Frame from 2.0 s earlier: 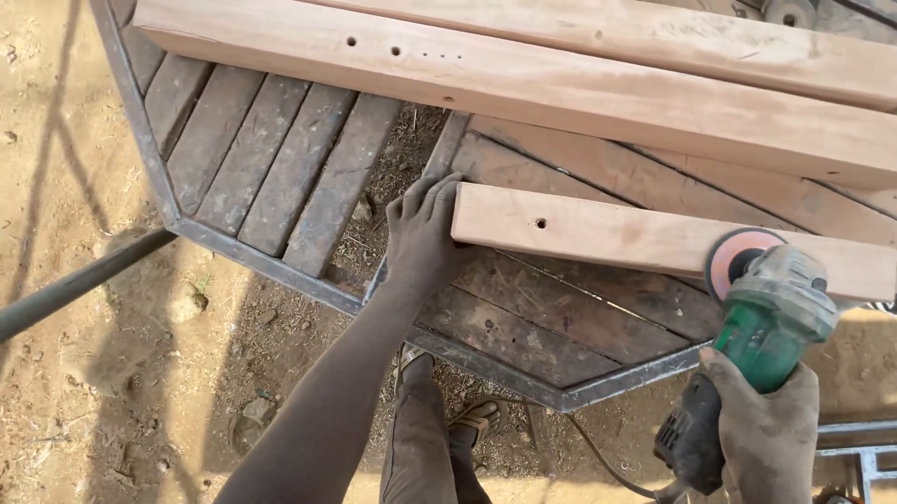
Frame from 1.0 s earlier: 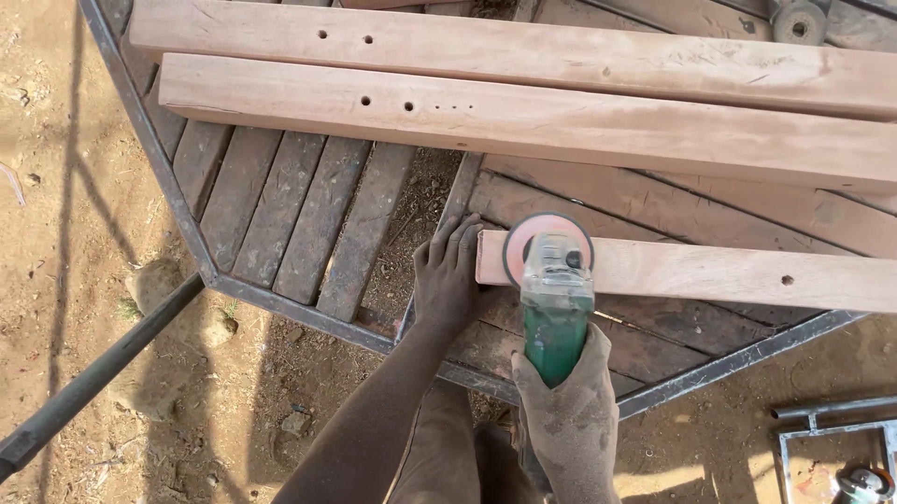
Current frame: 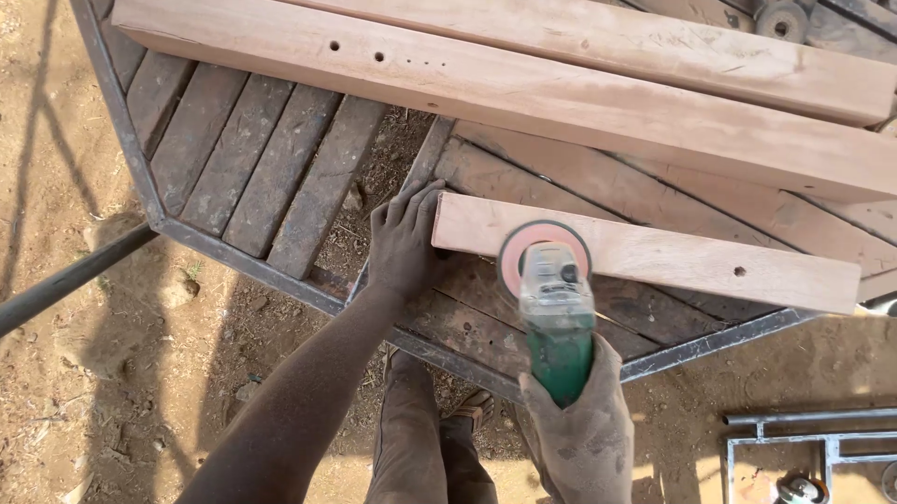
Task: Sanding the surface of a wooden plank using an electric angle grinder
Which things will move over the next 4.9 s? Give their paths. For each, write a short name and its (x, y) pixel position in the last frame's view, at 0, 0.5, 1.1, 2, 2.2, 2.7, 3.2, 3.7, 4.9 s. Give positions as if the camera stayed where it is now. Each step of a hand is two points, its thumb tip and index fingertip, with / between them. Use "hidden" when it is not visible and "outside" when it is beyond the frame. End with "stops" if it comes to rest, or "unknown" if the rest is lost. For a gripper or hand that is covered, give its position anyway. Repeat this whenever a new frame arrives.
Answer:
green angle grinder with pink sanding disc: (559, 339) (690, 336) (862, 362) (861, 408) outside (732, 497) (744, 449) (720, 313) (524, 275)
short wooden plank with drilled holes: (648, 256) (629, 253) (614, 248) (617, 250) (620, 248) (639, 245) (643, 241) (636, 230) (631, 241)
left hand: (463, 241)/(440, 186) (475, 258)/(441, 190) (473, 256)/(442, 185) (472, 257)/(440, 188) (474, 259)/(440, 189) (610, 287)/(619, 211) (505, 243)/(451, 172) (473, 261)/(429, 192) (475, 261)/(436, 203)
right hand: (525, 378)/(592, 336) (644, 365)/(710, 360) (816, 379)/(871, 379) (810, 419)/(870, 432) (878, 462)/(875, 476) outside/(704, 501) (720, 472)/(731, 445) (675, 325)/(741, 332) (496, 311)/(554, 265)

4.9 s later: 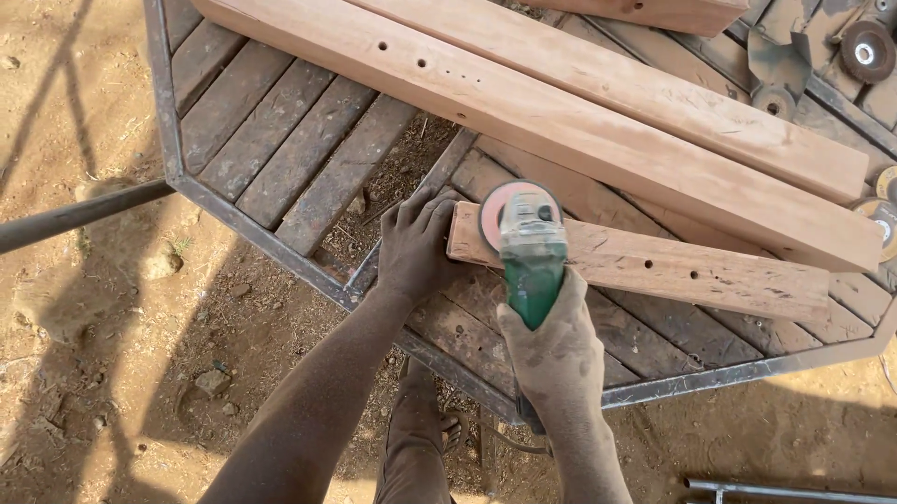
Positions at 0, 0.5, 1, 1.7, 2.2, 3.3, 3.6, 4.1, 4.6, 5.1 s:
green angle grinder with pink sanding disc: (534, 277) (510, 285) (519, 309) (521, 321) (638, 370) (688, 342) (528, 296) (725, 344) (535, 290) (737, 343)
right hand: (504, 306)/(562, 273) (483, 319)/(542, 277) (485, 338)/(550, 304) (488, 354)/(554, 314) (598, 389)/(663, 374) (646, 354)/(709, 361) (503, 331)/(563, 289) (688, 354)/(748, 362) (518, 329)/(568, 272) (701, 356)/(764, 362)

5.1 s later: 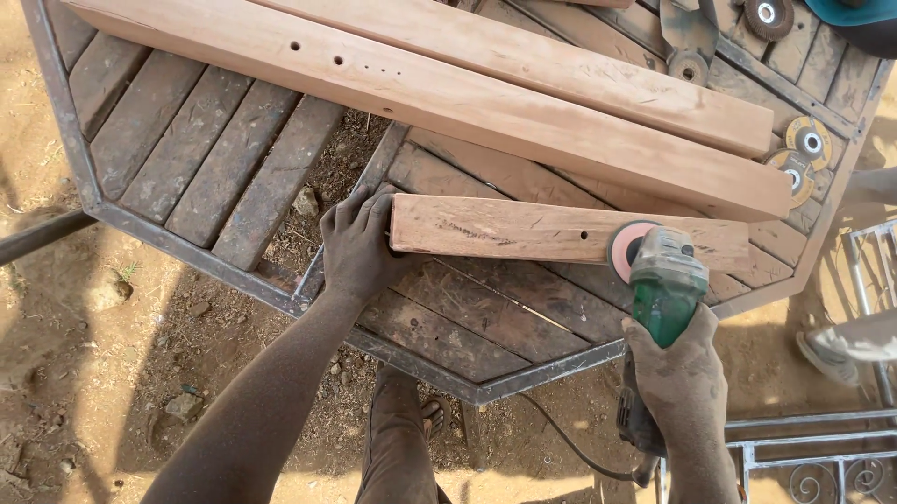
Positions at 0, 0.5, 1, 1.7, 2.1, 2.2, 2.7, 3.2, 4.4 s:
green angle grinder with pink sanding disc: (663, 304) (456, 270) (727, 293) (521, 302) (689, 325) (742, 335) (756, 328) (713, 315) (836, 324)
right hand: (631, 320)/(689, 318) (441, 314)/(486, 242) (698, 306)/(739, 305) (505, 336)/(553, 282) (660, 342)/(711, 323) (709, 346)/(763, 343) (719, 339)/(769, 338) (690, 331)/(734, 317) (810, 323)/(849, 332)

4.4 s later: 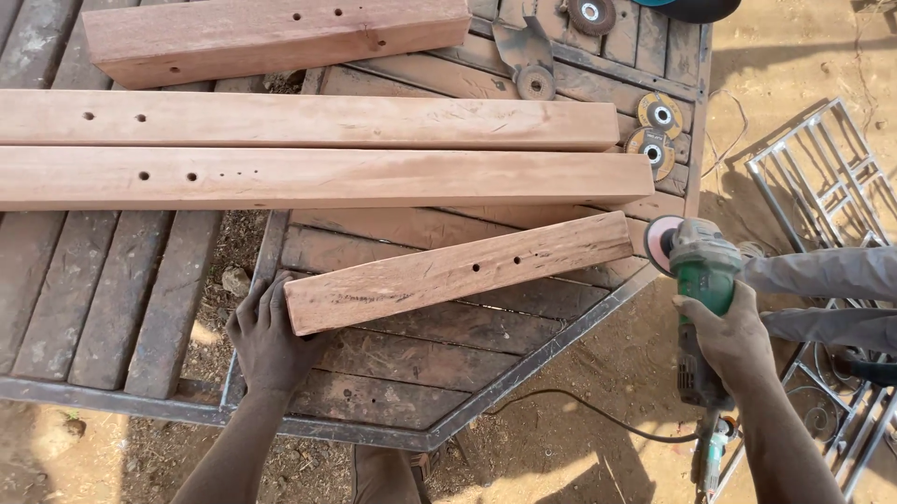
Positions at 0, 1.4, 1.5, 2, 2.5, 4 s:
green angle grinder with pink sanding disc: (704, 287) (633, 301) (650, 295) (573, 320) (696, 330) (613, 321)
left hand: (335, 327)/(288, 277) (388, 271)/(369, 268) (388, 271)/(368, 269) (391, 271)/(369, 269) (388, 273)/(369, 270) (313, 349)/(285, 294)
right hand: (680, 295)/(720, 288) (614, 325)/(650, 305) (632, 315)/(666, 301) (561, 355)/(595, 315) (670, 341)/(707, 341) (583, 343)/(631, 339)

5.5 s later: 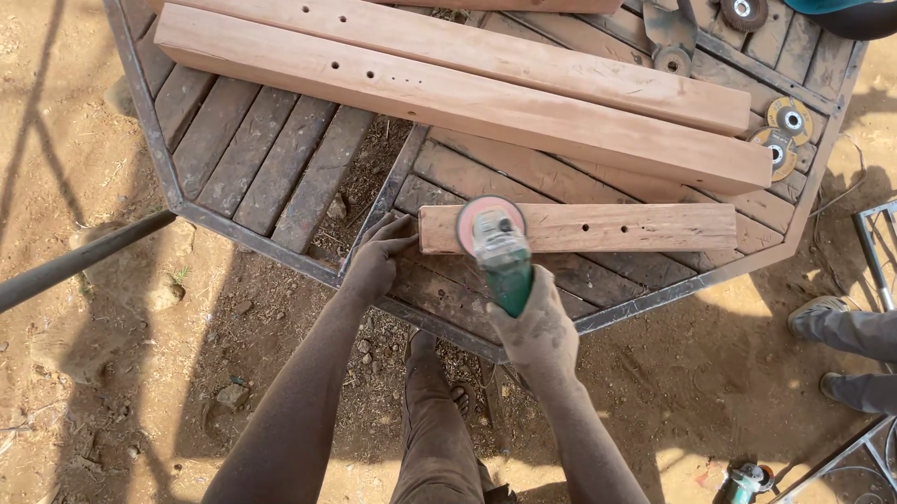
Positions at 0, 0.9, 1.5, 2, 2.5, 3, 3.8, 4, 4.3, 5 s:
green angle grinder with pink sanding disc: (507, 276) (647, 291) (620, 277) (802, 288) (687, 277) (803, 283) (780, 266) (746, 260) (571, 241) (478, 275)
short wooden plank with drilled holes: (577, 228) (592, 220) (593, 215) (587, 223) (595, 226) (586, 224) (590, 219) (602, 215) (597, 217) (590, 222)
left hand: (393, 257)/(419, 237) (460, 269)/(448, 198) (490, 263)/(490, 204) (487, 266)/(480, 210) (486, 237)/(480, 213) (477, 260)/(474, 212) (488, 227)/(485, 207) (512, 249)/(485, 181) (361, 226)/(397, 237) (348, 242)/(408, 242)
right hand: (492, 307)/(531, 269) (624, 312)/(666, 303) (602, 304)/(638, 283) (772, 299)/(825, 300) (687, 311)/(706, 276) (779, 295)/(812, 295) (752, 283)/(793, 287) (715, 275)/(763, 281) (552, 268)/(590, 245) (473, 314)/(504, 268)

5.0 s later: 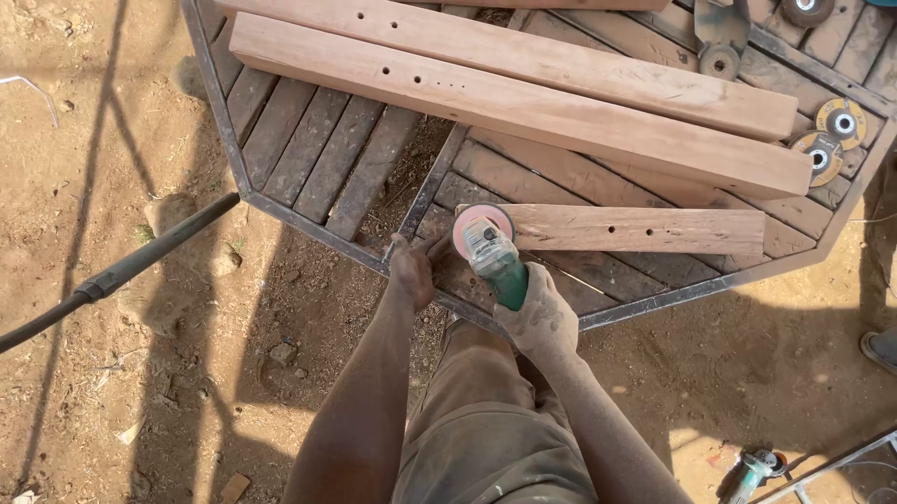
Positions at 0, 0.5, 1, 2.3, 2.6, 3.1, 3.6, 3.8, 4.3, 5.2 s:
green angle grinder with pink sanding disc: (503, 274) (758, 317) (784, 394) (716, 294) (644, 259) (537, 248) (561, 253) (679, 274) (576, 259) (680, 289)
short wooden plank with drilled holes: (610, 230) (614, 230) (612, 229) (607, 214) (604, 214) (610, 218) (607, 215) (607, 212) (612, 209) (598, 229)
left hand: (390, 237)/(442, 237) (406, 226)/(436, 229) (587, 253)/(617, 192) (448, 254)/(441, 213) (449, 256)/(451, 225) (453, 258)/(454, 227) (460, 246)/(459, 223) (452, 215)/(453, 226) (474, 206)/(463, 212) (454, 198)/(440, 203)
right hand: (497, 308)/(526, 269) (723, 328)/(772, 333) (765, 395)/(764, 396) (682, 303)/(700, 307) (609, 277)/(648, 275) (520, 274)/(556, 257) (544, 278)/(579, 262) (644, 287)/(687, 292) (568, 286)/(598, 266) (660, 308)/(696, 300)

